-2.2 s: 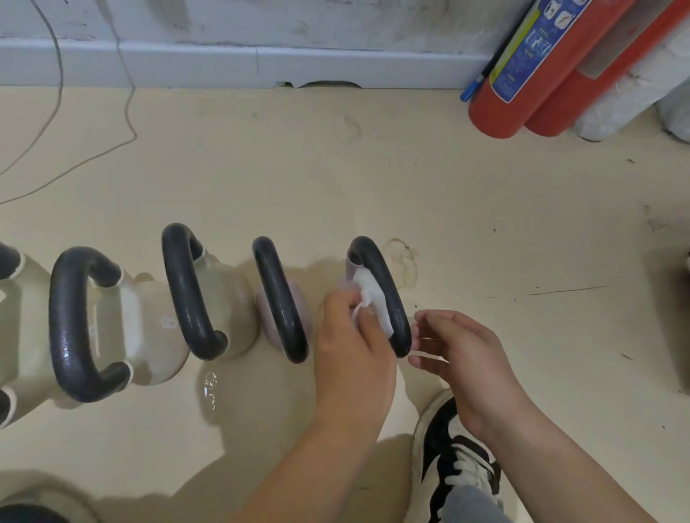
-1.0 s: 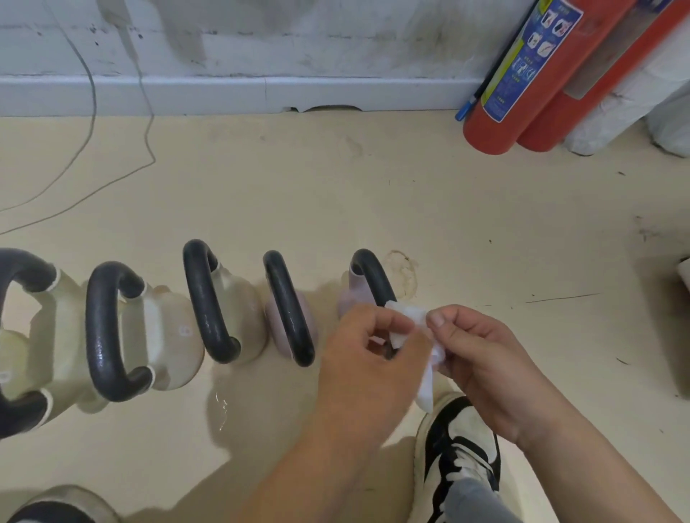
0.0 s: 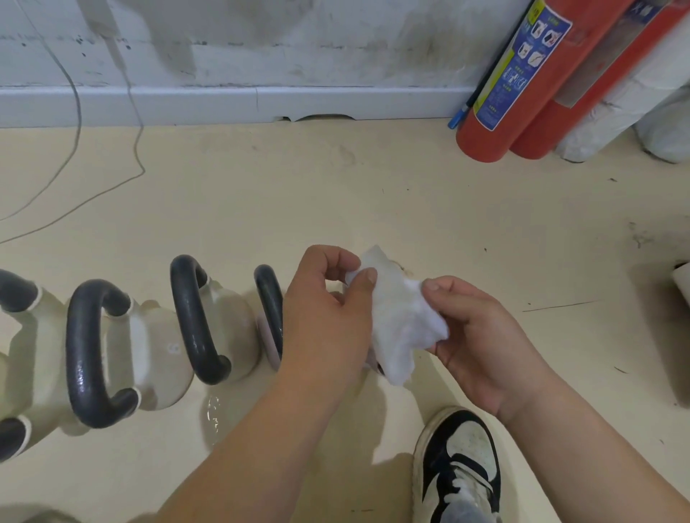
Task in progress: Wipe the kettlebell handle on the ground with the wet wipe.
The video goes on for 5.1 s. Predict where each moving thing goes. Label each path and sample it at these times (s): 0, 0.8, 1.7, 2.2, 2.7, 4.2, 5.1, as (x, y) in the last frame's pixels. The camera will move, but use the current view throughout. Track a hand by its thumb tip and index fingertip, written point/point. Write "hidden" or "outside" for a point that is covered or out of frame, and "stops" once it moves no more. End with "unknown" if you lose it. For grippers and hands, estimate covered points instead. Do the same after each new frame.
white wet wipe: (397, 315) (367, 282) (368, 271) (387, 334) (393, 360) (376, 415) (393, 384)
left hand: (365, 267)/(360, 267) (363, 286)/(378, 280) (356, 262)/(368, 278) (390, 344)/(381, 309) (390, 380)/(405, 359) (357, 401)/(363, 405) (391, 409)/(371, 346)
right hand: (421, 289)/(421, 304) (385, 297)/(346, 291) (373, 245)/(355, 275) (407, 348)/(386, 320) (404, 377)/(390, 360) (384, 403)/(386, 423) (417, 388)/(403, 389)

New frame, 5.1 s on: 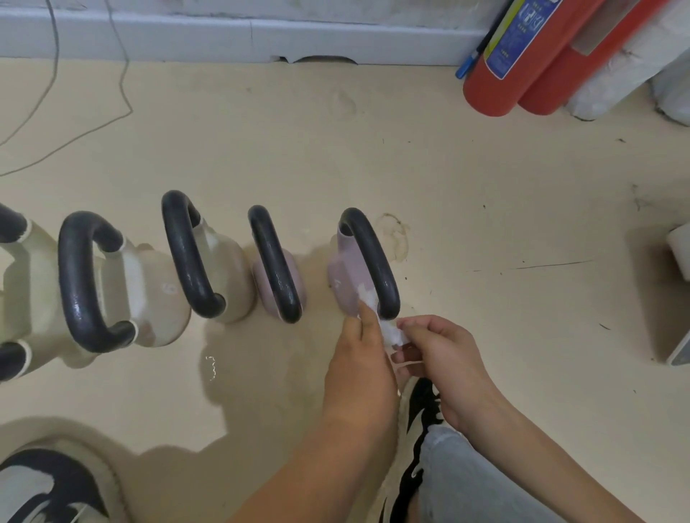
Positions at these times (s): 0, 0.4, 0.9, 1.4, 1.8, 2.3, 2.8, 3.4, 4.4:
white wet wipe: (384, 327) (371, 320) (379, 354) (390, 341) (413, 328) (344, 384) (282, 348) (276, 343) (275, 442)
left hand: (381, 349)/(364, 291) (361, 330)/(366, 302) (364, 357)/(374, 342) (396, 359)/(395, 332) (431, 351)/(446, 327) (318, 390)/(334, 389) (231, 326)/(244, 303) (164, 319)/(200, 294) (243, 381)/(235, 399)
right hand: (407, 330)/(394, 332) (418, 340)/(404, 340) (412, 335)/(402, 335) (417, 341)/(407, 340) (434, 337)/(420, 340) (431, 371)/(430, 374) (280, 332)/(269, 334) (337, 352)/(322, 311) (298, 348)/(292, 363)

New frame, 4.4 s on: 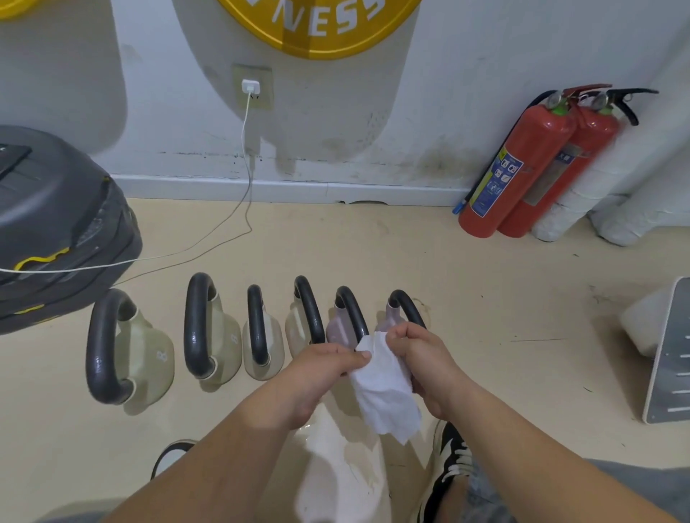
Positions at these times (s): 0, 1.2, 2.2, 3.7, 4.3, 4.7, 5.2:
white wet wipe: (384, 388) (346, 304) (347, 306) (327, 302) (336, 296) (356, 318) (332, 291)
left hand: (374, 351)/(365, 365) (345, 363)/(342, 353) (370, 356)/(340, 320) (350, 374)/(342, 325) (349, 372)/(343, 327) (359, 365)/(345, 332) (348, 383)/(348, 331)
right hand: (390, 347)/(391, 349) (349, 314)/(356, 315) (345, 324)/(355, 311) (340, 302)/(338, 298) (335, 291)/(338, 300) (350, 332)/(355, 336) (337, 292)/(339, 298)

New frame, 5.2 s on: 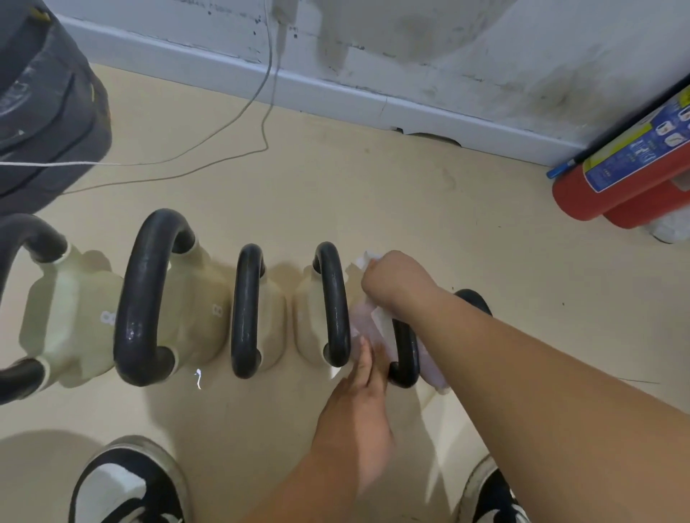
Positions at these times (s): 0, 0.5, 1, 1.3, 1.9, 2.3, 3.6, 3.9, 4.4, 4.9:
white wet wipe: (369, 270) (403, 320) (404, 316) (369, 266) (402, 324) (408, 373) (419, 302) (392, 295) (396, 306) (400, 318)
left hand: (368, 413)/(381, 336) (381, 404)/(390, 336) (372, 406)/(384, 333) (363, 411)/(379, 339) (365, 406)/(380, 332) (359, 421)/(374, 355) (394, 339)/(392, 331) (391, 411)/(405, 412) (382, 409)/(390, 388) (374, 406)/(378, 386)
right hand: (377, 274)/(377, 281) (393, 333)/(398, 340) (390, 322)/(401, 338) (383, 289)/(378, 286) (390, 331)/(400, 328) (393, 372)/(407, 378) (433, 301)/(430, 280) (392, 303)/(388, 295) (355, 278)/(354, 276) (384, 299)/(377, 292)

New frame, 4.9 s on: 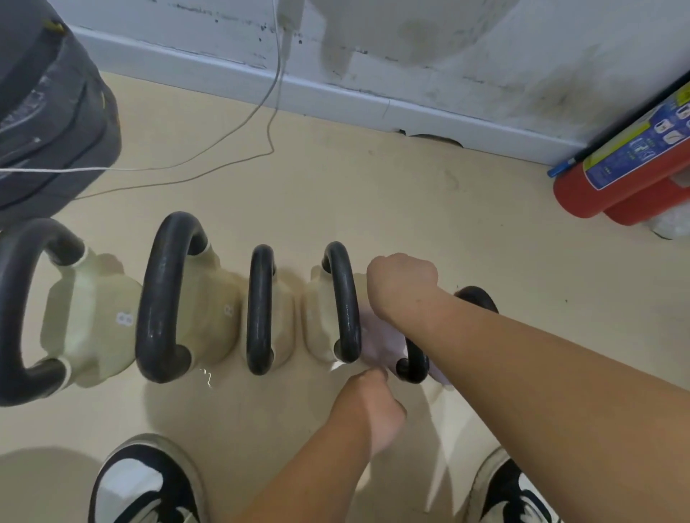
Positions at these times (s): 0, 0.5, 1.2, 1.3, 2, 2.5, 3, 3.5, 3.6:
white wet wipe: (409, 314) (413, 325) (375, 408) (377, 411) (400, 298) (394, 432) (340, 492) (321, 431) (314, 432)
left hand: (384, 401)/(388, 382) (381, 415)/(380, 415) (378, 422)/(372, 413) (378, 423)/(377, 422) (379, 399)/(402, 401) (347, 455)/(363, 448) (341, 504)/(348, 472) (335, 394)/(329, 405) (324, 396)/(298, 418)
right hand: (393, 296)/(385, 290) (407, 348)/(419, 322) (373, 433)/(372, 428) (375, 440)/(373, 448) (402, 302)/(408, 295) (386, 443)/(395, 442) (367, 479)/(322, 467) (355, 394)/(332, 393) (356, 382)/(336, 379)

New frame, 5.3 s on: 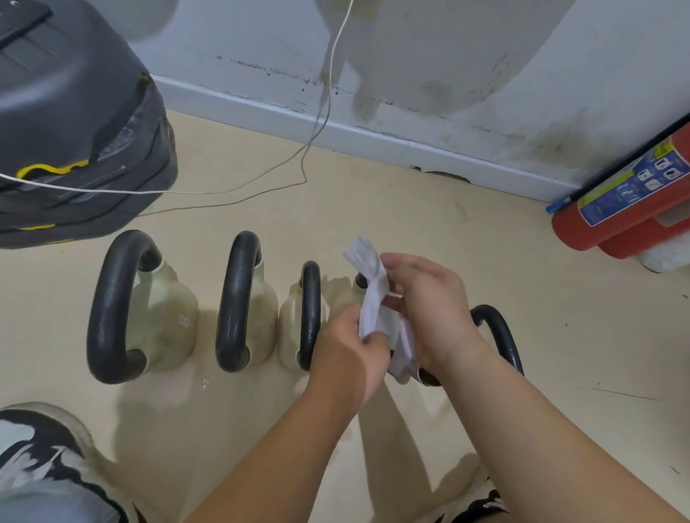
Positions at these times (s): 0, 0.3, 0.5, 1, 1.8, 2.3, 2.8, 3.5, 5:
white wet wipe: (377, 302) (361, 289) (366, 277) (350, 279) (342, 274) (362, 267) (371, 307) (367, 301) (383, 332)
left hand: (373, 333)/(382, 329) (374, 330)/(389, 328) (367, 335)/(372, 331) (371, 376)/(351, 316) (361, 378)/(349, 313) (368, 377)/(357, 320) (378, 372)/(359, 318) (359, 391)/(364, 323) (372, 392)/(355, 350)
right hand: (391, 283)/(379, 264) (366, 303)/(372, 305) (365, 298)/(378, 290) (356, 271)/(363, 271) (362, 274)/(363, 284) (361, 272)/(373, 282) (368, 313)/(382, 323) (367, 300)/(379, 320) (369, 346)/(388, 346)

